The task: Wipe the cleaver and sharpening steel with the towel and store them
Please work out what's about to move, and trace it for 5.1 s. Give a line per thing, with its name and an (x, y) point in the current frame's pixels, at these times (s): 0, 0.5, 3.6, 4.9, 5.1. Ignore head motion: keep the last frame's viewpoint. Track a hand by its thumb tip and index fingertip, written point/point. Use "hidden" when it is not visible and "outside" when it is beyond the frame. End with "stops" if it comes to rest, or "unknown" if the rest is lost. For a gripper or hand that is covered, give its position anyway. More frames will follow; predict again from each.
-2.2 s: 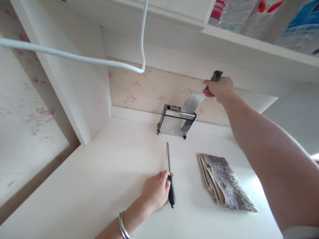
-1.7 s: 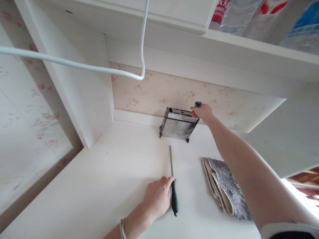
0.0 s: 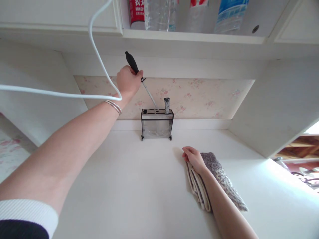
steel cleaver with worn dark handle: (167, 106) (167, 106) hidden (204, 107) (204, 107)
black-handled sharpening steel: (142, 79) (155, 84) hidden (193, 106) (193, 106)
metal knife rack with black frame: (157, 125) (157, 125) hidden (187, 126) (187, 126)
left hand: (144, 72)/(137, 77) (158, 78)/(151, 79) unknown
right hand: (184, 148)/(182, 150) (183, 149)/(181, 151) (183, 152)/(181, 155) (136, 169)/(129, 189) (135, 170)/(128, 188)

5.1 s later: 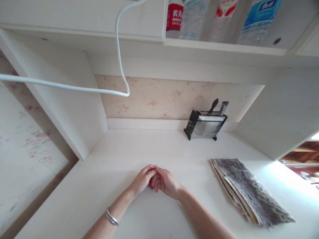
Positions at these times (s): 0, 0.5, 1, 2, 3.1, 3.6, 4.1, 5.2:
left hand: (158, 169)/(160, 172) (160, 175)/(160, 171) (159, 174)/(160, 172) (159, 175)/(161, 172) (159, 178)/(163, 175) (159, 177)/(162, 177) stops
right hand: (157, 165)/(151, 181) (153, 169)/(148, 177) (153, 170)/(149, 178) stops

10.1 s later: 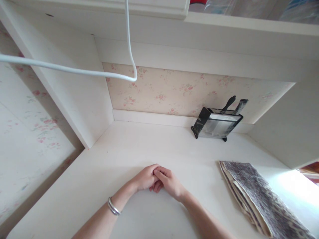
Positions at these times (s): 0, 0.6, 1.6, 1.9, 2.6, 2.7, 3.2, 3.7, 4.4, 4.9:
right hand: (155, 169)/(152, 177) (155, 169)/(152, 177) (155, 169)/(152, 177) (155, 169)/(152, 177) (155, 169)/(152, 178) (154, 169)/(152, 177) (155, 169)/(152, 178) (155, 169)/(152, 178) (183, 145)/(180, 148) unknown

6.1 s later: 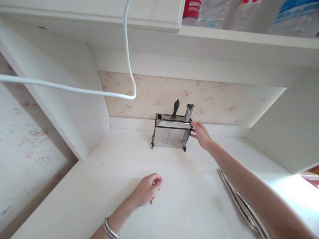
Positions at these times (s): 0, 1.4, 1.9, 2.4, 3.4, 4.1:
steel cleaver with worn dark handle: (188, 114) (207, 102) (189, 179) (172, 185) (173, 185) (140, 182)
black-handled sharpening steel: (175, 110) (175, 110) (175, 110) (175, 110) (182, 97) (96, 193)
left hand: (163, 181)/(163, 185) (163, 184)/(163, 186) (155, 162)/(154, 164) (180, 114)/(173, 107) (190, 96)/(186, 86) (84, 220)/(99, 212)
right hand: (192, 122)/(191, 125) (221, 100)/(223, 94) (202, 198)/(205, 195) (183, 207)/(179, 205) (186, 206)/(182, 203) (145, 204)/(139, 203)

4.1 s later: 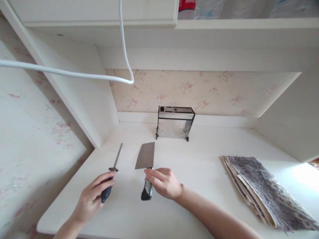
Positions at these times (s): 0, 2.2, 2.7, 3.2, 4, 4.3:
steel cleaver with worn dark handle: (147, 165) (125, 169) stops
black-handled sharpening steel: (113, 171) (106, 175) stops
metal knife rack with black frame: (175, 123) hidden (135, 118) stops
folded gray patterned towel: (263, 192) (263, 192) (263, 192) (268, 200) (163, 170) (157, 170)
left hand: (105, 189)/(116, 184) (97, 184)/(101, 181) (97, 184)/(100, 181) (98, 183)/(100, 177) (96, 182)/(98, 177) (91, 180)/(91, 174)

